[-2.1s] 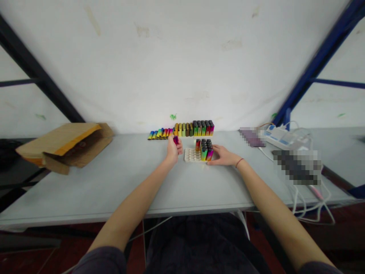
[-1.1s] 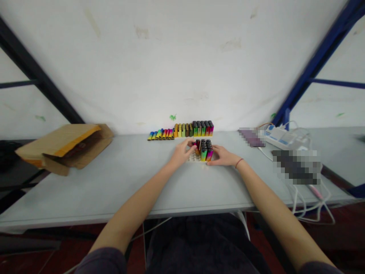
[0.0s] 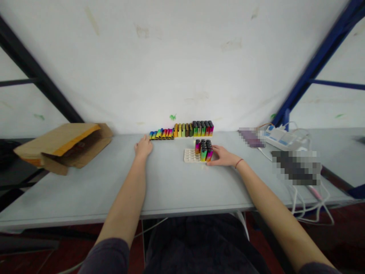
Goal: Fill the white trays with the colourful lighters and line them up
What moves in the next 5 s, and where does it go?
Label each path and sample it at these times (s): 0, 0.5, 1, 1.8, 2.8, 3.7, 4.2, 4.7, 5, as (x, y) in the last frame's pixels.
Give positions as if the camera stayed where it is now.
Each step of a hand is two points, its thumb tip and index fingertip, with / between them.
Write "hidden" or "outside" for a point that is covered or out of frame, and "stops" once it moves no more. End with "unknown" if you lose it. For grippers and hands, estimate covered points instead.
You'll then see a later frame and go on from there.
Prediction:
blue gradient lighter: (151, 135) (146, 141) (156, 136) (175, 143) (182, 142) (197, 149) stops
left hand: (149, 142)/(149, 135) (149, 141)/(147, 143) (160, 129)/(159, 133) (173, 133)/(174, 145) (181, 133)/(184, 141) (197, 150)/(198, 147) (181, 139)/(184, 136) (154, 142)/(155, 136) (152, 143)/(150, 143)

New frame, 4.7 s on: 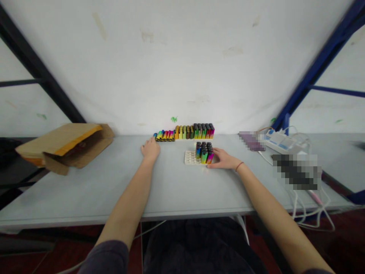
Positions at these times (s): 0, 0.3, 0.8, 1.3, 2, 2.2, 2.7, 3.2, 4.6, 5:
blue gradient lighter: (155, 136) (153, 140) (151, 143) (169, 138) (178, 145) (178, 145) (180, 146) (186, 146) (198, 154) (197, 154)
left hand: (155, 143)/(156, 137) (153, 144)/(151, 145) (151, 147)/(149, 147) (176, 133)/(174, 137) (177, 139)/(179, 146) (177, 140)/(179, 145) (178, 138)/(180, 146) (188, 138)/(187, 144) (198, 153)/(200, 152) (164, 139)/(164, 132)

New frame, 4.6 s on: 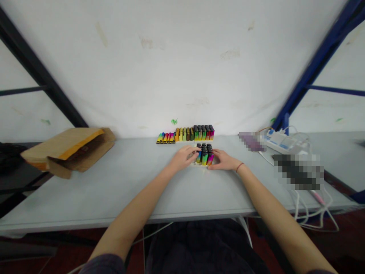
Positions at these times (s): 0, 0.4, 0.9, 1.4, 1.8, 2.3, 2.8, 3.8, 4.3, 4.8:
red gradient lighter: hidden hidden (157, 137) (157, 138) (155, 139) (153, 137) (161, 141) (183, 152) (177, 150) (176, 150)
left hand: (198, 155)/(201, 153) (165, 142)/(165, 135) (162, 141)/(162, 139) (157, 139)/(158, 140) (156, 141)/(154, 140) (156, 139)/(154, 138) unknown

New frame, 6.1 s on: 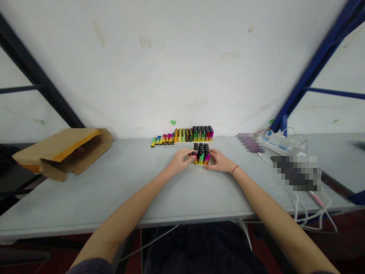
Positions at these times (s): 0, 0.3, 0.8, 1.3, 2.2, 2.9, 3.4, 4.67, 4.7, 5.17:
green gradient lighter: (153, 142) (153, 142) (153, 142) (153, 142) (153, 141) (177, 151) (175, 152) (181, 145) (181, 145) (190, 149)
left hand: (197, 157)/(197, 154) (195, 156)/(196, 154) (195, 157)/(193, 152) (170, 141)/(172, 137) (153, 142)/(157, 145) (174, 136)/(178, 145) (174, 142)/(176, 152) (183, 141)/(181, 141) (184, 141)/(183, 141) (189, 147)/(190, 145)

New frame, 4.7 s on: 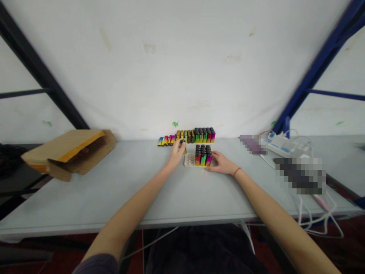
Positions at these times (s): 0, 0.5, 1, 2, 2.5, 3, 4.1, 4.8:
green gradient lighter: (184, 147) (192, 151) (190, 152) (190, 152) (190, 152) (190, 152) hidden hidden
blue gradient lighter: (160, 142) (160, 142) (160, 138) (171, 140) (168, 143) (168, 144) (190, 152) (190, 151)
left hand: (186, 143)/(185, 142) (191, 149)/(192, 146) (164, 136)/(163, 140) (169, 132)/(173, 142) (166, 139)/(168, 145) (165, 137)/(168, 145) (189, 149)/(191, 149) (185, 144)/(184, 144)

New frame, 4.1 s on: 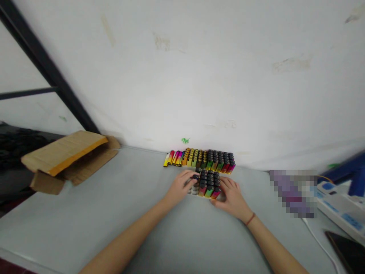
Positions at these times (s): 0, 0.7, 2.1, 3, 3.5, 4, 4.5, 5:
white and yellow lighter: (167, 160) (167, 160) (180, 181) (176, 180) (175, 180) (187, 185) (193, 190) (195, 190)
left hand: (196, 179)/(199, 177) (192, 170)/(192, 167) (182, 164)/(182, 179) (176, 166)/(176, 179) (174, 165)/(175, 178) (192, 181)/(192, 178) (196, 186)/(198, 182) (195, 186)/(198, 182)

